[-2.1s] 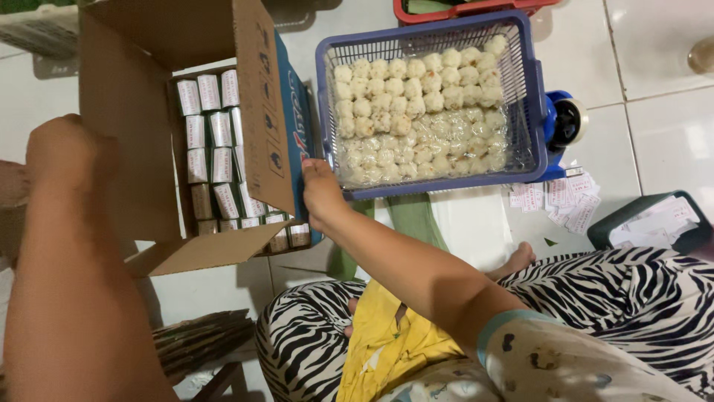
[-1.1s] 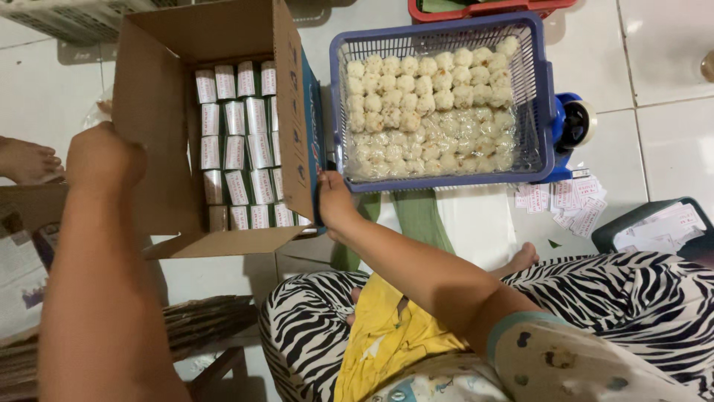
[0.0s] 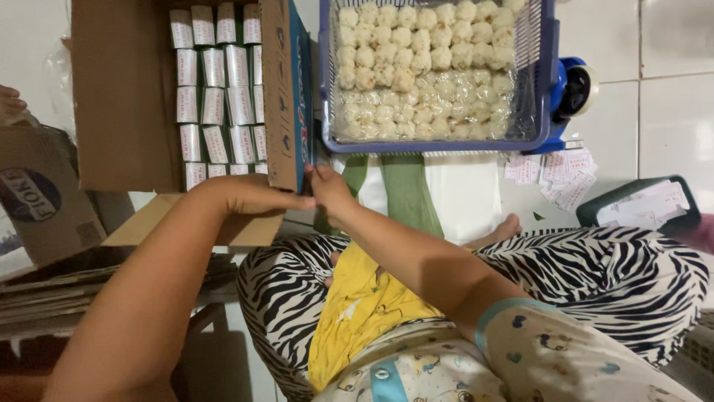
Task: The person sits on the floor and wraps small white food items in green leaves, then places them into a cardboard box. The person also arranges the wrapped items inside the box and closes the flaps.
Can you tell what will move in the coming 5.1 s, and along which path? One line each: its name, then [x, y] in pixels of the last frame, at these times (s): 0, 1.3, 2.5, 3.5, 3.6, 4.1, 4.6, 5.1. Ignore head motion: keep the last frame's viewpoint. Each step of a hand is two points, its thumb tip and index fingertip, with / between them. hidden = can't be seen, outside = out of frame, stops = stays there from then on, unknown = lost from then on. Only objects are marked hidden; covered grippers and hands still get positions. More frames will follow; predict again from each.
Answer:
blue and brown cardboard box sleeve with flaps: [199, 95] [197, 98] [197, 108] [202, 93] [205, 95] [216, 98] [208, 91] [215, 96]
left hand: [307, 210]/[301, 192] [299, 197]/[285, 186] [281, 223]/[269, 204] [157, 195]/[165, 176] [161, 195]/[170, 177] [170, 200]/[179, 182] [170, 196]/[180, 178] [163, 198]/[174, 180]
right hand: [307, 167]/[301, 174] [297, 198]/[303, 196] [234, 231]/[234, 226] [122, 189]/[155, 183] [131, 191]/[157, 185] [162, 191]/[168, 193] [158, 187]/[163, 187] [169, 190]/[172, 186]

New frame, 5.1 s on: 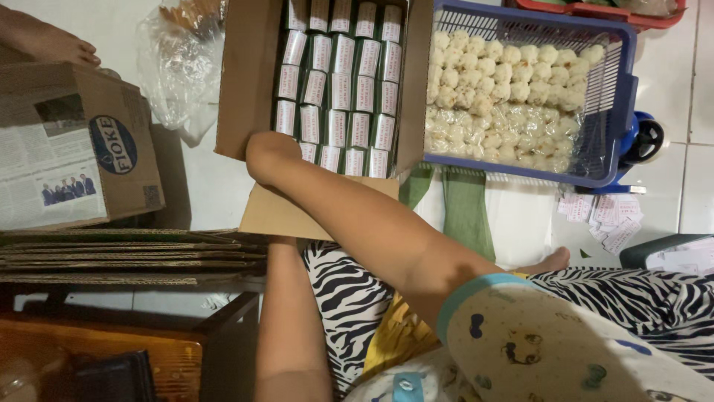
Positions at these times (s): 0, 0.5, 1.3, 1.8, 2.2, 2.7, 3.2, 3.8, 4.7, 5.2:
blue and brown cardboard box sleeve with flaps: [324, 89] [320, 90] [307, 92] [313, 94] [332, 68] [338, 51] [328, 43] [337, 57] [255, 25] [255, 24]
blue cardboard tray of labelled packets: [340, 88] [340, 88] [340, 88] [340, 88] [340, 88] [340, 88] [340, 88] [340, 88] [272, 62] [267, 56]
left hand: [262, 175]/[268, 160] [264, 175]/[271, 161] [266, 167]/[275, 154] [247, 185]/[246, 166] [254, 170]/[255, 153] [239, 134]/[222, 126] [260, 127]/[246, 109] [259, 178]/[253, 172] [248, 149]/[270, 143] [280, 149]/[308, 129]
right hand: [267, 169]/[268, 166] [259, 166]/[258, 168] [253, 162]/[255, 157] [418, 139]/[391, 107] [431, 156]/[429, 157] [440, 127]/[437, 126] [410, 139]/[391, 94] [422, 157]/[430, 132] [329, 93]/[312, 90] [487, 228]/[473, 207]

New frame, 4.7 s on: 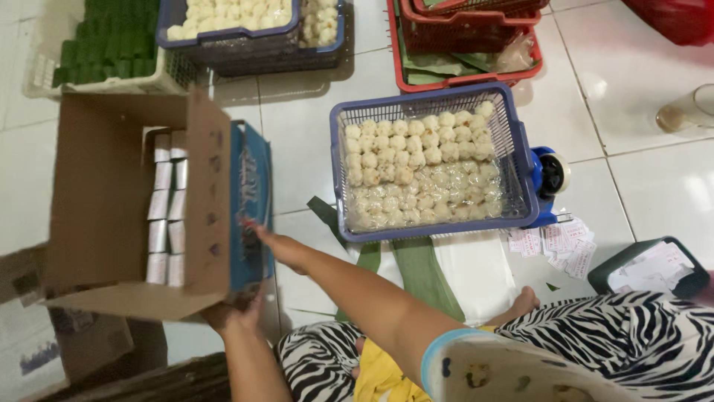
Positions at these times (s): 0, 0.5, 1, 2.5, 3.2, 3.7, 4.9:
blue and brown cardboard box sleeve with flaps: [162, 207] [153, 214] [231, 400] [231, 400] [231, 400] [138, 207] [89, 203]
blue cardboard tray of labelled packets: [203, 210] [191, 213] [220, 309] [220, 309] [220, 309] [165, 209] [135, 175]
newspaper-lined FIOKE cardboard box: [45, 335] [45, 335] [45, 335] [161, 178] [491, 246] [423, 258] [230, 224]
left hand: [195, 290]/[220, 273] [220, 284]/[251, 252] unknown
right hand: [254, 224]/[246, 219] [420, 316]/[409, 292] [562, 314]/[551, 284] [634, 344]/[635, 288] [640, 362]/[628, 290] [565, 329]/[559, 249] [284, 272]/[306, 224]

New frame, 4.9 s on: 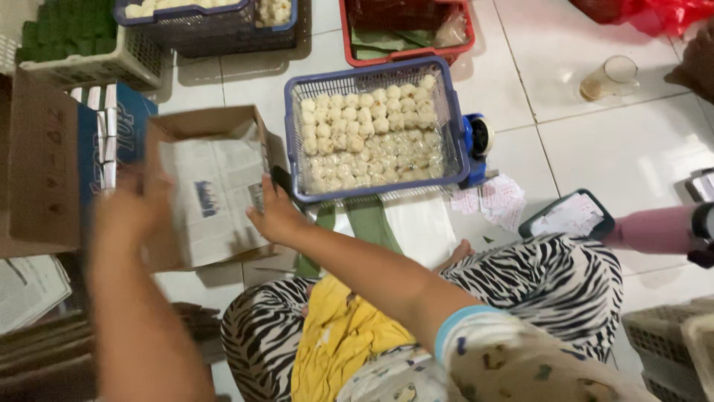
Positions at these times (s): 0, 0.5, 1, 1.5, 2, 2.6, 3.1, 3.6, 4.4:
newspaper-lined FIOKE cardboard box: [210, 188] [215, 207] stops
translucent plastic wrapping sheet: hidden hidden hidden [456, 221] [420, 215] [398, 96] [353, 129] [369, 136] [407, 221]
white rice ball: hidden hidden hidden hidden hidden hidden [351, 127] [353, 128] [412, 220]
left hand: [165, 185]/[138, 176] [282, 267]/[260, 247] [416, 256]/[416, 228] [417, 243]/[401, 214] [409, 223]/[409, 223] [374, 205]/[356, 177] [369, 206]/[352, 177] [370, 206]/[352, 175] [377, 227]/[371, 214]
right hand: [253, 213]/[271, 177] [449, 277]/[451, 248] [432, 214]/[452, 207] [443, 204]/[443, 199] [433, 198]/[421, 201] [383, 124]/[375, 102] [343, 144]/[345, 126] [354, 144]/[348, 138] [420, 208]/[406, 204]

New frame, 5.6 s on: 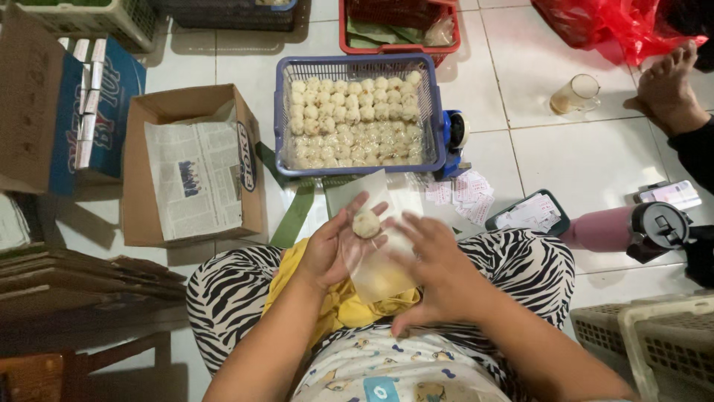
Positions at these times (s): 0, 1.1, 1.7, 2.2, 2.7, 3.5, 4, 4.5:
translucent plastic wrapping sheet: [374, 234] [388, 226] [395, 229] [384, 225] [360, 214] [386, 190] [373, 199] [366, 195]
white rice ball: [366, 224] [387, 240] [395, 239] [393, 233] [391, 215] [387, 192] [371, 200] [367, 199]
wide green banana leaf piece: [340, 201] [340, 201] [340, 201] [340, 201] [340, 201] [351, 218] [364, 206] [367, 206]
left hand: [342, 210]/[368, 196] [374, 252]/[387, 228] [392, 239]/[392, 231] [377, 214]/[384, 209] [351, 212]/[362, 201] [343, 205]/[327, 215] [354, 202]/[357, 194] [370, 202]/[369, 195]
right hand: [393, 311]/[385, 245] [403, 220]/[405, 207] [400, 218]/[392, 195] [395, 216]/[389, 210] [386, 226]/[374, 207] [393, 193]/[393, 184] [381, 201]/[379, 188] [377, 204]/[375, 195]

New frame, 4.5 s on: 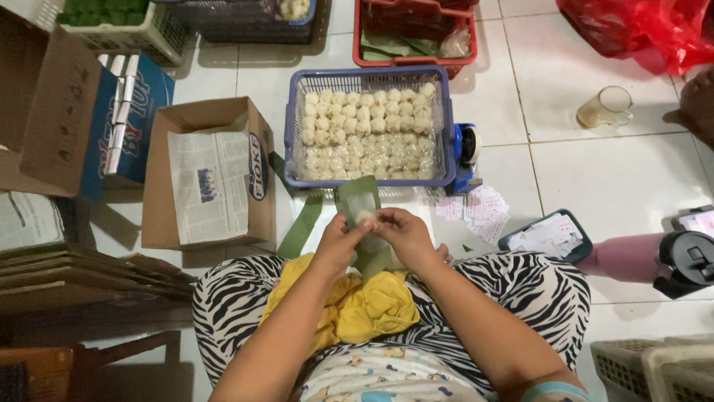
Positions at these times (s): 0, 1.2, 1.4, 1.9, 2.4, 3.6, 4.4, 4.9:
white rice ball: [365, 219] [368, 223] [370, 226] [368, 233] hidden hidden hidden hidden
wide green banana leaf piece: [365, 226] [377, 221] [378, 219] [371, 230] [388, 233] [377, 237] [373, 224] [383, 218]
left hand: [368, 223]/[368, 214] [366, 226]/[374, 224] [367, 226]/[376, 225] [365, 219]/[373, 215] [379, 238]/[388, 232] [370, 235]/[372, 228] [353, 234]/[360, 218] [326, 225]/[312, 223]
right hand: [374, 225]/[374, 214] [375, 239]/[378, 215] [377, 247]/[372, 231] [376, 276]/[357, 253] [380, 238]/[391, 228] [386, 234]/[383, 222] [377, 241]/[378, 219] [390, 224]/[392, 210]

